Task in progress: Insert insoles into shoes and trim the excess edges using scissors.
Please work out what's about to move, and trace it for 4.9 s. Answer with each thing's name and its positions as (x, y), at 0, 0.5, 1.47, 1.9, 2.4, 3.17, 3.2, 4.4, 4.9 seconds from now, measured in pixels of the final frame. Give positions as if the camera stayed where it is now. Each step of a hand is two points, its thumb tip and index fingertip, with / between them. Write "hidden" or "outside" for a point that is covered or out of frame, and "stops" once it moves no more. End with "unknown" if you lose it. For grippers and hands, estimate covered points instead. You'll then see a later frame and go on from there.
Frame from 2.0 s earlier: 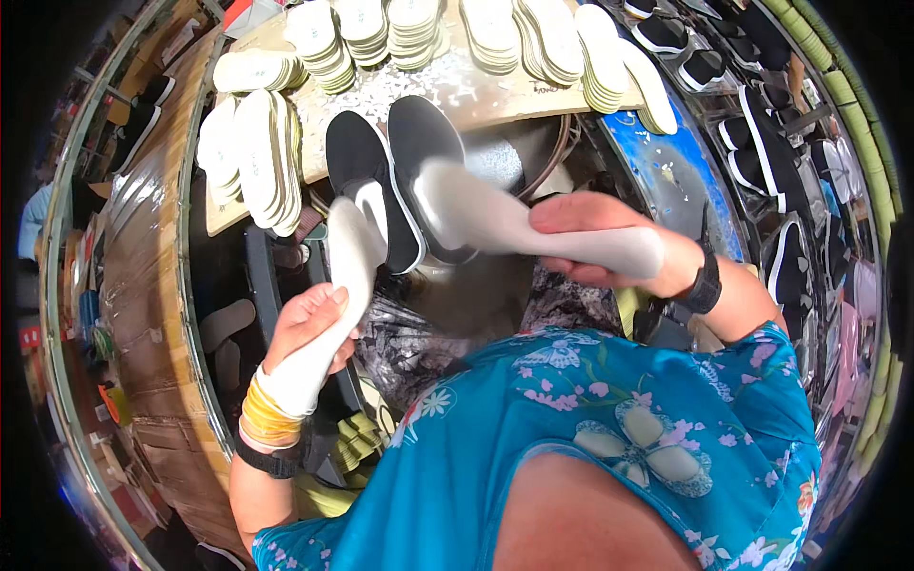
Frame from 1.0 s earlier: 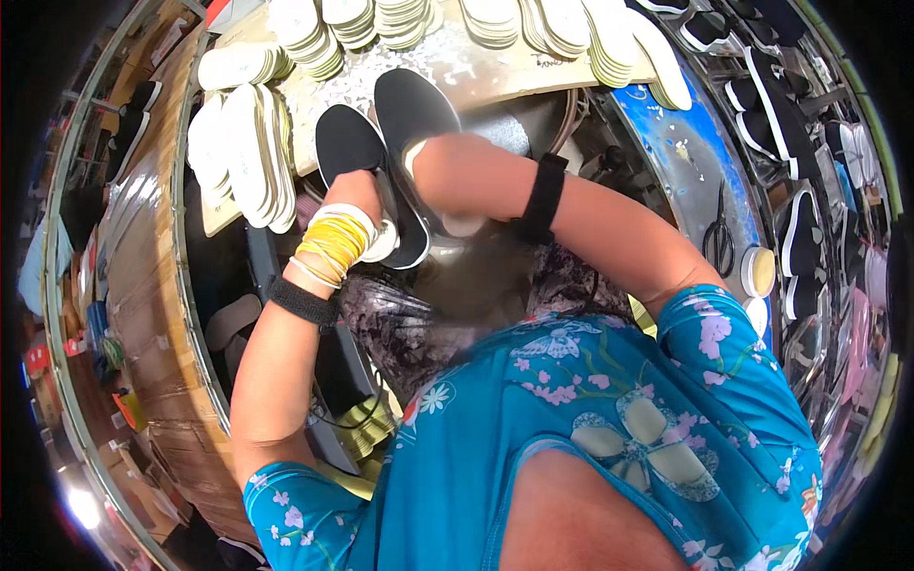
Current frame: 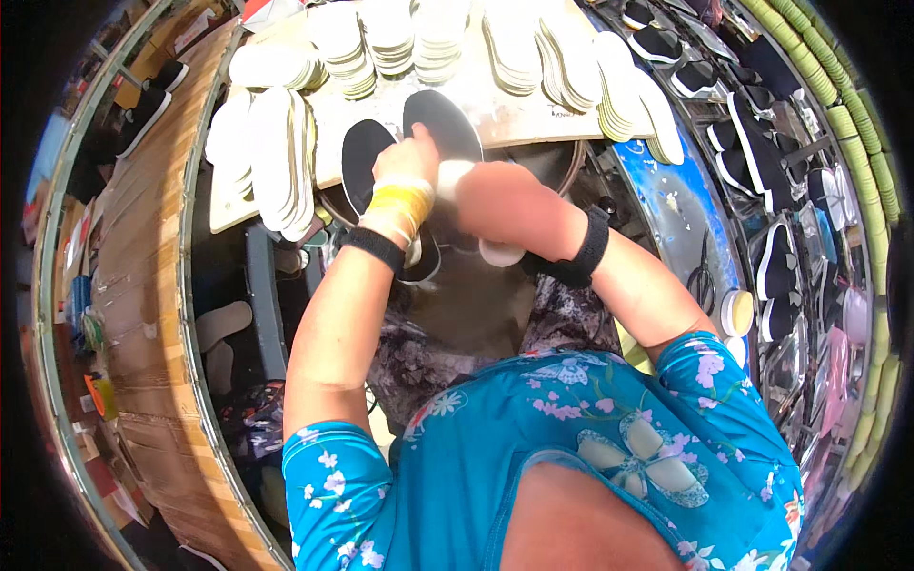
pair of black slip-on shoes: (417, 171) (419, 181) (168, 151) (155, 152) (148, 157) (137, 167) stops
white insole: (464, 193) (459, 218) hidden hidden hidden hidden hidden hidden hidden
pair of black slip-on shoes: hidden hidden hidden hidden (655, 40) (655, 40) (667, 28) (491, 178) (431, 184)
left hand: (422, 147)/(415, 138) (431, 170)/(414, 150) (160, 189)/(160, 195) (191, 140)/(182, 139) (180, 161)/(165, 162) (256, 184)/(256, 159) (254, 190)/(254, 165) (491, 181)/(484, 189) (425, 180)/(407, 192)
right hand: (478, 218)/(481, 217) (461, 211)/(466, 208) (539, 157)/(536, 147) (557, 169)/(554, 158) (676, 71)/(676, 65) (683, 33)/(672, 18) (689, 25)/(681, 16) (559, 193)/(558, 191) (692, 279)/(694, 277)

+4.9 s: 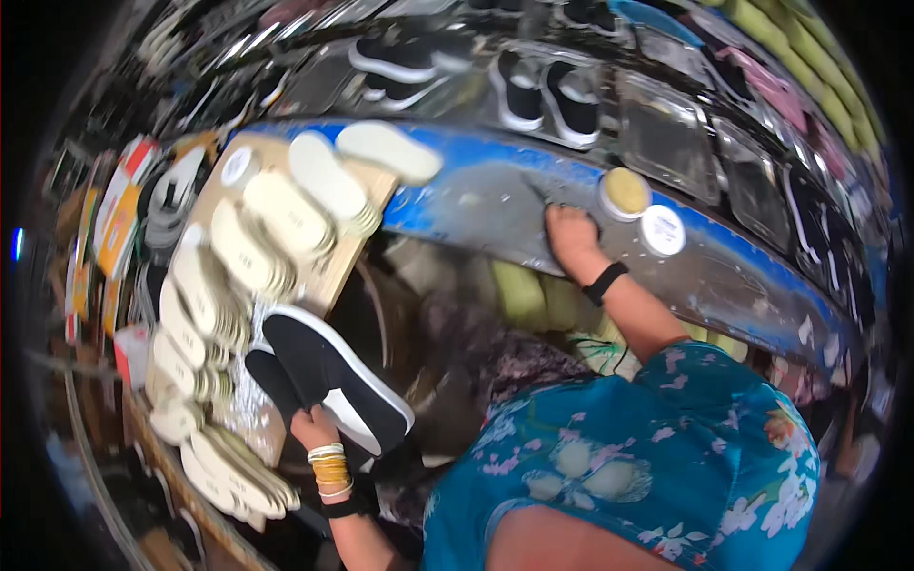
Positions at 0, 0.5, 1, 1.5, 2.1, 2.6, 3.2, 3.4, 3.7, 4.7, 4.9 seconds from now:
pair of black slip-on shoes: (326, 383) (326, 480) (355, 507) (352, 489) (333, 465) (312, 409) (328, 406) stops
black scissors: (560, 211) (505, 228) (313, 445) (313, 452) (535, 205) (549, 202) stops
white insole: (246, 246) (246, 246) (246, 246) (246, 246) (246, 246) (246, 246) (243, 239) (246, 240) (151, 310) (304, 427) (315, 438)
white insole: (290, 210) (290, 210) (290, 210) (290, 210) (290, 210) (290, 210) (298, 211) (297, 208) (284, 180) (303, 376) (300, 371)
left hand: (314, 400)/(315, 414) (326, 501)/(320, 493) (357, 530)/(351, 520) (359, 532)/(353, 519) (322, 468)/(321, 454) (327, 431)/(318, 432) (281, 261)/(262, 255) (270, 262)/(263, 261) (149, 359)/(153, 341) (319, 423)/(296, 428) (322, 433)/(305, 432)
right hand: (561, 220)/(561, 215) (505, 236)/(497, 213) (337, 457)/(313, 419) (355, 474)/(325, 439) (538, 207)/(539, 184) (365, 420)/(328, 378) (321, 235)/(318, 224) (325, 230)/(321, 229) (281, 187)/(272, 175) (342, 399)/(313, 357) (340, 384)/(318, 357)

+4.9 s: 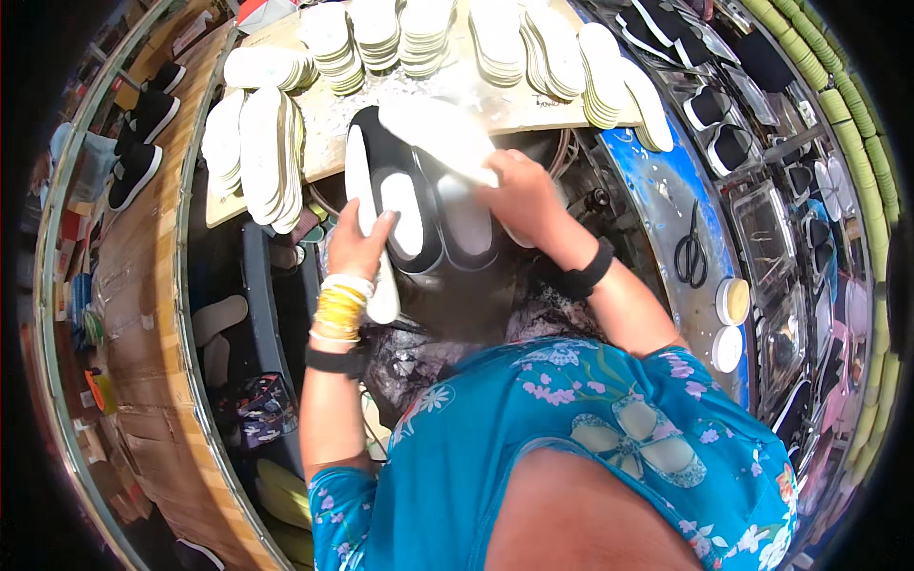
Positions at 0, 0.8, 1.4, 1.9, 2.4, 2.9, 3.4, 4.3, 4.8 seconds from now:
pair of black slip-on shoes: (426, 193) (434, 180) (424, 170) (425, 172) (429, 168) (165, 242) hidden hidden hidden
white insole: (367, 214) (390, 246) (384, 212) (380, 182) (401, 185) hidden hidden hidden hidden
white insole: (450, 143) (487, 244) (468, 212) (463, 202) (483, 195) hidden hidden hidden hidden
pair of black slip-on shoes: (660, 34) (660, 34) (660, 34) (660, 34) (660, 34) (660, 34) (660, 34) (609, 17) (624, 6)
left hand: (386, 215)/(359, 202) (413, 219)/(398, 218) (391, 197)/(383, 196) (366, 203)/(373, 193) (449, 187)/(427, 195) (152, 260)/(149, 253) (207, 205)/(213, 194) (403, 267)/(400, 266) (428, 233)/(423, 226)
right hand: (477, 186)/(485, 149) (485, 229)/(480, 223) (457, 189)/(457, 190) (469, 209)/(462, 199) (492, 181)/(487, 172) (495, 186)/(491, 173) (537, 109)/(535, 102) (626, 7)/(638, 4) outside/(663, 4)

